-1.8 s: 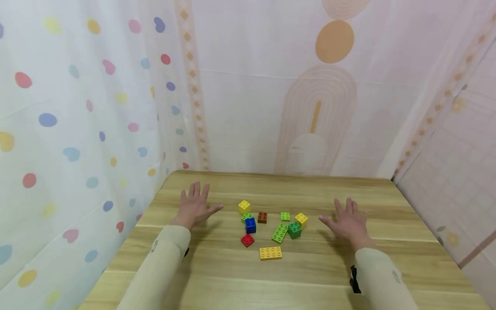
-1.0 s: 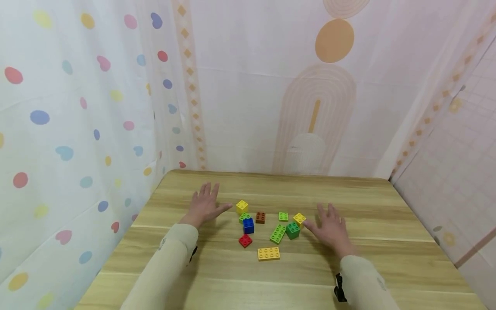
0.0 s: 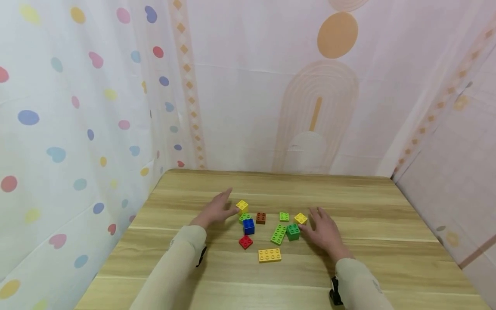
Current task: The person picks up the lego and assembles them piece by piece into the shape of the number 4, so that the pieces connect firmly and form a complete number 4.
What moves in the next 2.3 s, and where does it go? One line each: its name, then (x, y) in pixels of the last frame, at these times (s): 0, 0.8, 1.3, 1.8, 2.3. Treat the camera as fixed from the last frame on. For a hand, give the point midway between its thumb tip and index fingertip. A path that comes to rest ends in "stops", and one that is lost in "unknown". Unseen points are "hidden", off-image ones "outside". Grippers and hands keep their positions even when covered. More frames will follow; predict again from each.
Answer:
yellow square brick: (242, 207) (242, 207) (241, 208) (242, 199) (257, 195)
yellow square brick: (301, 220) (298, 217) (294, 215) stops
left hand: (224, 198) (231, 202) (231, 207) (232, 197) (247, 194)
right hand: (293, 215) (288, 216) (284, 215) stops

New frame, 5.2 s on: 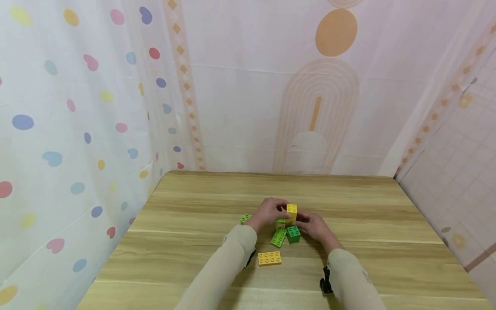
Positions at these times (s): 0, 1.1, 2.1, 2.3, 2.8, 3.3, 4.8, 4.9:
long yellow flat brick: (270, 257) (270, 257) (270, 257) (270, 257) (270, 257) (270, 258) (268, 239) (268, 234)
left hand: (280, 212) (277, 210) (258, 220) (256, 229) (257, 247) (258, 253) (256, 239) (256, 236)

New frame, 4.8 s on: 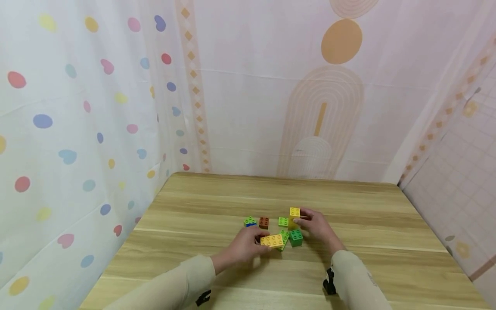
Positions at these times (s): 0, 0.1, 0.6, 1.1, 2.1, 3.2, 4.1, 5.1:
long yellow flat brick: (271, 241) (271, 236) (274, 218) (278, 210) (286, 205) (291, 209) stops
left hand: (260, 241) (260, 237) (262, 219) (266, 212) (273, 206) (276, 208) stops

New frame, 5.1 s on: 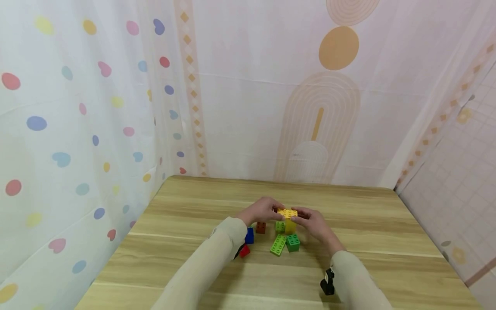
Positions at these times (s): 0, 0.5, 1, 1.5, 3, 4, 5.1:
left hand: (273, 215) (273, 214) (269, 214) (259, 211) (266, 238) (267, 245) (264, 242)

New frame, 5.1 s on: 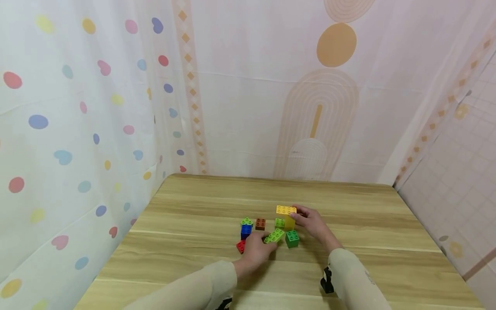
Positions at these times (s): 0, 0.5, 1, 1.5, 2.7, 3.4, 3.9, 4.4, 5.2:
long lime green flat brick: (274, 237) (272, 225) (267, 211) (263, 197) (272, 201) (277, 206) stops
left hand: (264, 239) (260, 227) (255, 213) (251, 200) (259, 202) (263, 206) (263, 207) (265, 206) (257, 200)

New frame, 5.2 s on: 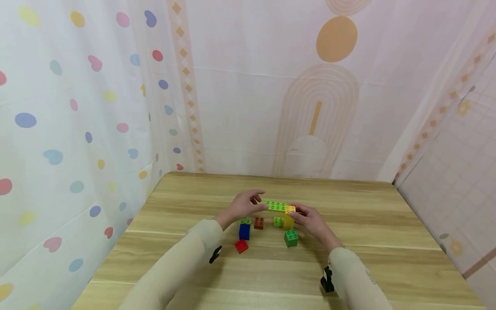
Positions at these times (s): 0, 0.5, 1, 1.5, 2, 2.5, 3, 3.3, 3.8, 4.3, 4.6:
small red flat brick: (241, 246) (241, 246) (241, 246) (241, 246) (241, 246) (240, 245) (242, 224) (246, 211) (256, 208) (263, 209) (266, 210)
left hand: (255, 199) (236, 208) (226, 228) (231, 243) (232, 246) (230, 246) (232, 225) (237, 212) (245, 207) (253, 209) (256, 208)

